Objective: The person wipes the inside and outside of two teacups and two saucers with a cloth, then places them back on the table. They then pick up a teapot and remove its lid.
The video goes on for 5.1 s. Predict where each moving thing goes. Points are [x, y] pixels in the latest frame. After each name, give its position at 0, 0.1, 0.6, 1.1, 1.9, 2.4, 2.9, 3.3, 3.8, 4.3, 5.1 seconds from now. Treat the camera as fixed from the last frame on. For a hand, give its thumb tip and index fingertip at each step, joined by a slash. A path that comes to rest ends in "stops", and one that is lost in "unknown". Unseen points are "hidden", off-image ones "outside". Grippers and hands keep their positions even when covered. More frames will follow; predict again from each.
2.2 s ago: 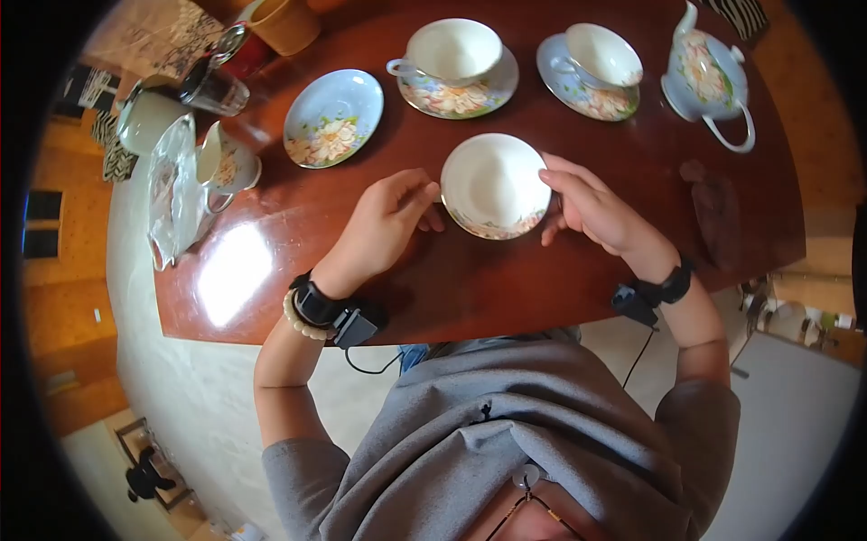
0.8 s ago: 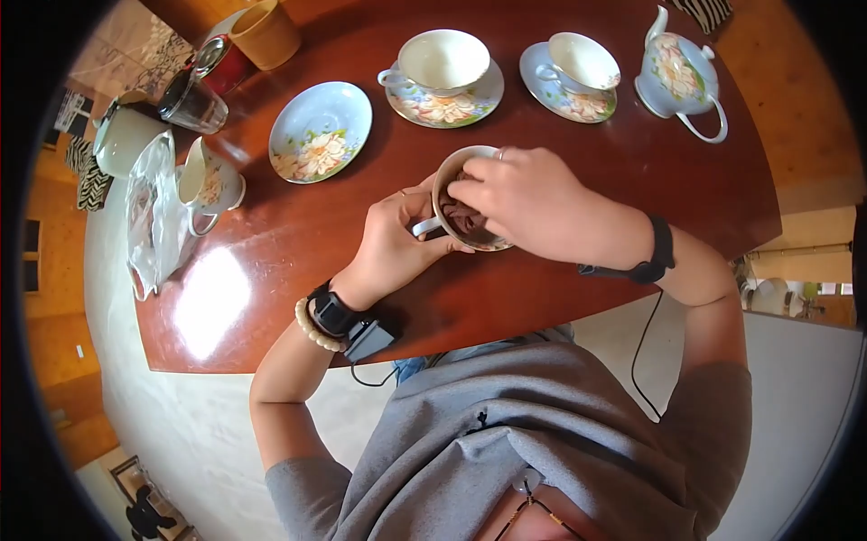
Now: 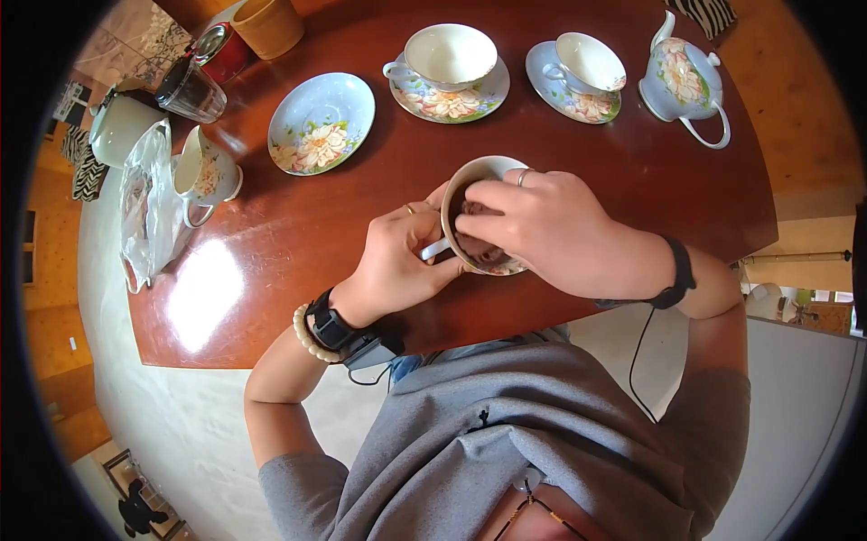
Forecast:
blue floral teacup: [481, 216] [484, 209] [484, 200] [470, 201] [466, 191] [450, 164] [411, 134] [397, 150] [411, 132] [433, 155] [437, 158]
brown cloth: [478, 237] [495, 221] [470, 181] [438, 131] [498, 127] [538, 167] [474, 177] [446, 121] [442, 149] [515, 134] [438, 190]
left hand: [472, 253]/[441, 249] [463, 250]/[431, 245] [451, 233]/[421, 241] [431, 232]/[406, 237] [430, 224]/[416, 225] [420, 214]/[412, 198] [411, 197]/[398, 182] [369, 169]/[407, 162] [358, 161]/[403, 155] [400, 186]/[375, 205] [426, 215]/[382, 228]
right hand: [503, 242]/[479, 227] [532, 240]/[508, 230] [580, 197]/[574, 194] [505, 144]/[459, 121] [522, 138]/[494, 97] [541, 136]/[519, 98] [476, 211]/[481, 182] [477, 158]/[474, 127] [478, 166]/[465, 146] [534, 155]/[509, 111] [474, 203]/[469, 196]

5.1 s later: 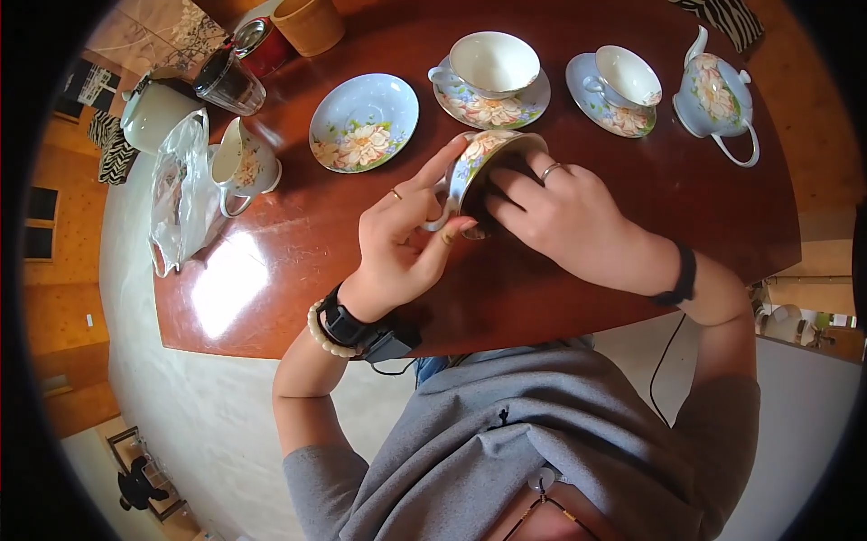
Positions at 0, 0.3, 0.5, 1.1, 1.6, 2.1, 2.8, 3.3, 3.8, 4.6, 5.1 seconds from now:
blue floral teacup: [485, 165] [479, 163] [486, 168] [506, 189] [546, 177] [592, 171] [569, 149] [565, 174] [546, 232] [508, 207] [522, 212]
brown cloth: [485, 196] [502, 183] [483, 197] [508, 142] [556, 137] [605, 155] [591, 169] [588, 170] [604, 235] [581, 216] [662, 220]
left hand: [472, 219]/[429, 230] [467, 207]/[427, 219] [470, 217]/[431, 227] [459, 190]/[436, 200] [498, 187]/[461, 180] [561, 175]/[494, 168] [542, 174]/[482, 170] [486, 163]/[447, 193] [490, 221]/[475, 239] [451, 187]/[467, 176] [464, 194]/[476, 181]
right hand: [517, 210]/[512, 203] [532, 184]/[525, 166] [513, 216]/[506, 202] [567, 155]/[518, 102] [583, 126]/[571, 62] [614, 82]/[623, 55] [625, 133]/[580, 90] [579, 113]/[570, 83] [586, 217]/[572, 185] [559, 189]/[546, 159] [668, 204]/[662, 159]

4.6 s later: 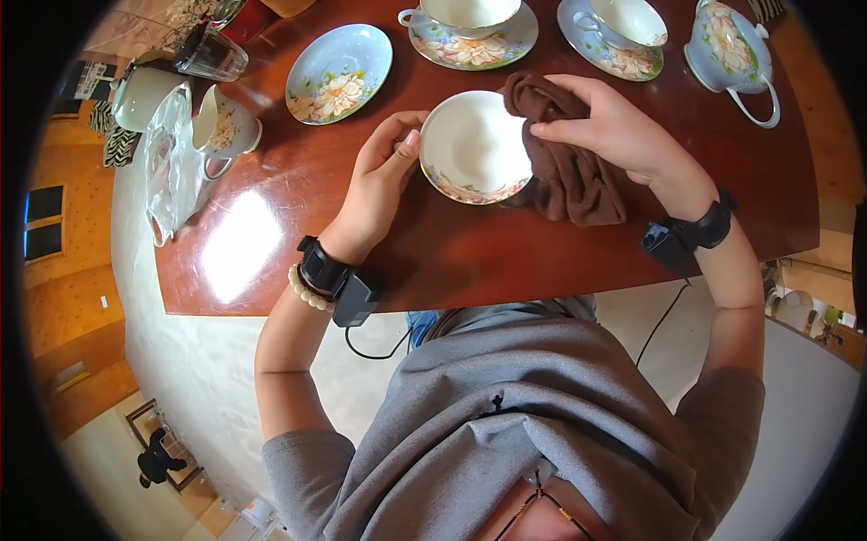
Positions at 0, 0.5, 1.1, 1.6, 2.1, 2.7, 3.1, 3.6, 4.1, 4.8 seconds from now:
blue floral teacup: [475, 147] [492, 152] [503, 162] stops
brown cloth: [566, 160] [666, 171] [662, 111] [667, 107] hidden hidden outside outside outside outside
blue floral saucer: [339, 74] [339, 74] [339, 74] [305, 53] hidden hidden outside outside outside hidden
left hand: [415, 129]/[436, 118] [429, 136]/[447, 122] [304, 106]/[289, 124] [271, 82]/[271, 81] outside unknown
right hand: [537, 127]/[525, 96] [673, 151]/[667, 102] [680, 86]/[662, 52] [692, 84]/[679, 47] unknown

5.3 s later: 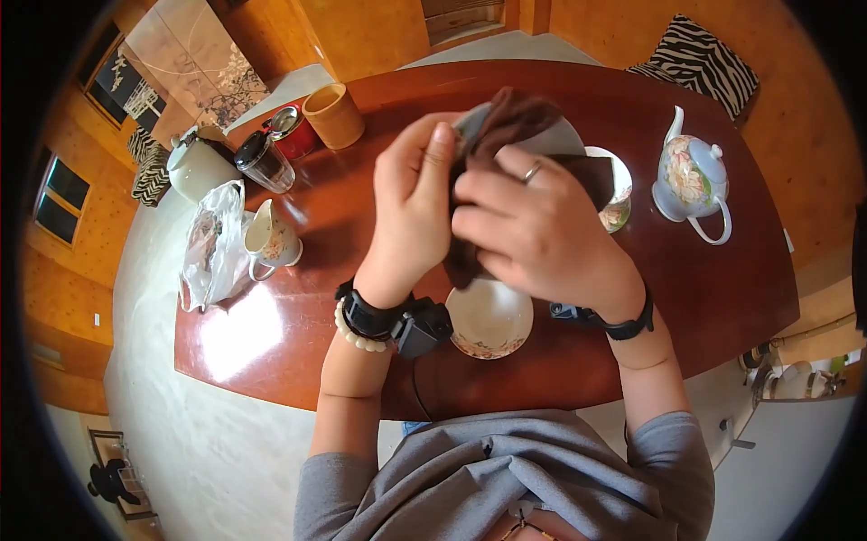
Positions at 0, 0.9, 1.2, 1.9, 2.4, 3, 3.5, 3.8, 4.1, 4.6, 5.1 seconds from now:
brown cloth: [504, 142] [559, 133] [570, 145] [574, 123] [566, 123] [583, 117] [544, 169] [576, 115] [534, 178] [564, 113] [560, 149]
blue floral saucer: [522, 149] [462, 181] [449, 148] [484, 171] [459, 158] [461, 123] [433, 119] [473, 153] [432, 115] [476, 151] [475, 86]
left hand: [448, 125]/[479, 124] [382, 143]/[409, 119] [333, 146]/[368, 101] [404, 126]/[422, 156] [344, 105]/[397, 100] [302, 113]/[401, 84] [295, 145]/[354, 101] [342, 109]/[419, 109] [294, 150]/[344, 94] [353, 119]/[416, 132] [425, 140]/[437, 133]
right hand: [487, 235]/[472, 223] [559, 154]/[566, 104] [551, 129]/[560, 90] [575, 142]/[580, 94] [565, 140]/[571, 93] [566, 119]/[571, 80] [538, 140]/[542, 114] [574, 141]/[576, 93] [537, 139]/[540, 114] [569, 140]/[579, 91] [559, 101]/[562, 83]

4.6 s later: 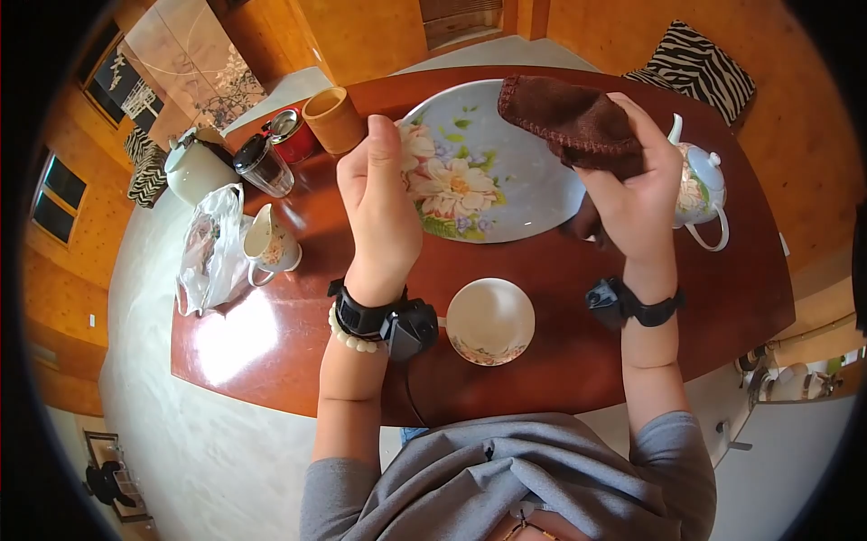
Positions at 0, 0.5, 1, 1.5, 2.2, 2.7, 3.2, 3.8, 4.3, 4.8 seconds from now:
blue floral teacup: [490, 322] [490, 322] [490, 322] [490, 322] [490, 322] [476, 320] [361, 213] stops
brown cloth: [572, 124] [565, 159] [688, 142] [690, 155] [684, 158] [691, 161] [690, 162] [696, 164] [613, 171] [526, 179]
blue floral saucer: [488, 162] [485, 96] [351, 196] [368, 221] [372, 227] [362, 251] stops
blue floral teacup: hidden hidden [478, 185] [478, 185] [478, 185] [478, 185] [478, 185] [478, 185] [480, 186] [503, 172]
left hand: [363, 126]/[424, 140] [434, 149]/[445, 141] [326, 230]/[338, 244] [341, 244]/[349, 255] [354, 254]/[351, 283] [426, 311]/[429, 330] [325, 230]/[327, 252] [344, 235]/[327, 219] [441, 186]/[434, 189] [465, 170]/[443, 185]
right hand: [576, 152]/[587, 103] [566, 112]/[569, 93] [734, 108]/[737, 97] [747, 117]/[746, 104] [750, 123]/[753, 101] [760, 130]/[765, 107] [757, 134]/[760, 112] [763, 143]/[765, 119] [614, 168]/[621, 114] [541, 193]/[552, 150]

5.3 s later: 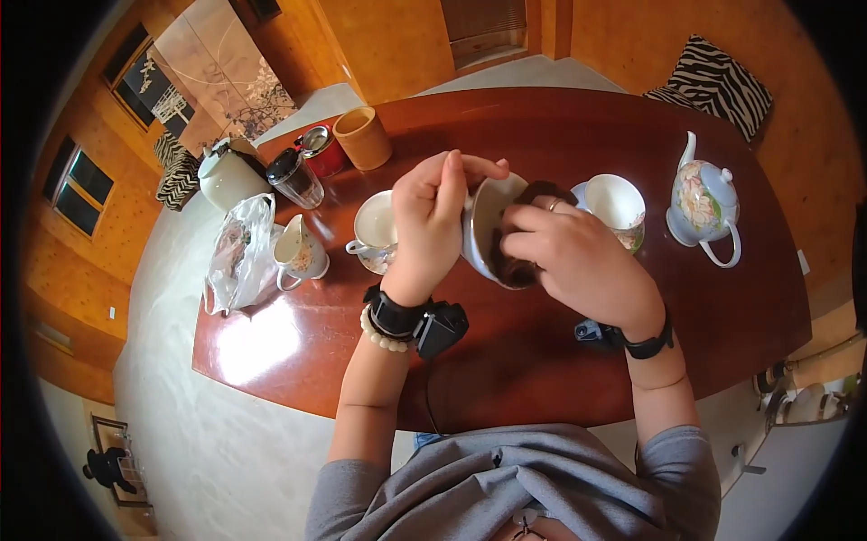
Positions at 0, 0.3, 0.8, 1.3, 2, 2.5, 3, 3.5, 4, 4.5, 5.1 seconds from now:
brown cloth: [522, 230] [511, 235] [503, 240] [479, 205] [502, 218] [547, 208] [543, 204] [526, 203] [530, 211] [552, 201] [509, 260]
blue floral teacup: [494, 230] [489, 242] [485, 235] [469, 227] [467, 254] [501, 202] [505, 164] [479, 184] [497, 239] [515, 222] [513, 291]
left hand: [451, 150]/[491, 172] [460, 146]/[496, 174] [455, 154]/[488, 174] [416, 143]/[454, 169] [428, 160]/[460, 209] [536, 244]/[513, 159] [520, 196]/[490, 142] [496, 211]/[451, 157] [509, 210]/[485, 192] [491, 187]/[491, 190] [498, 231]/[490, 252]
right hand: [528, 258]/[522, 251] [498, 259]/[495, 246] [504, 256]/[495, 243] [512, 241]/[500, 236] [485, 227]/[485, 188] [552, 207]/[551, 169] [529, 171]/[540, 137] [484, 205]/[496, 172] [539, 200]/[524, 172] [567, 207]/[545, 164] [518, 244]/[508, 229]

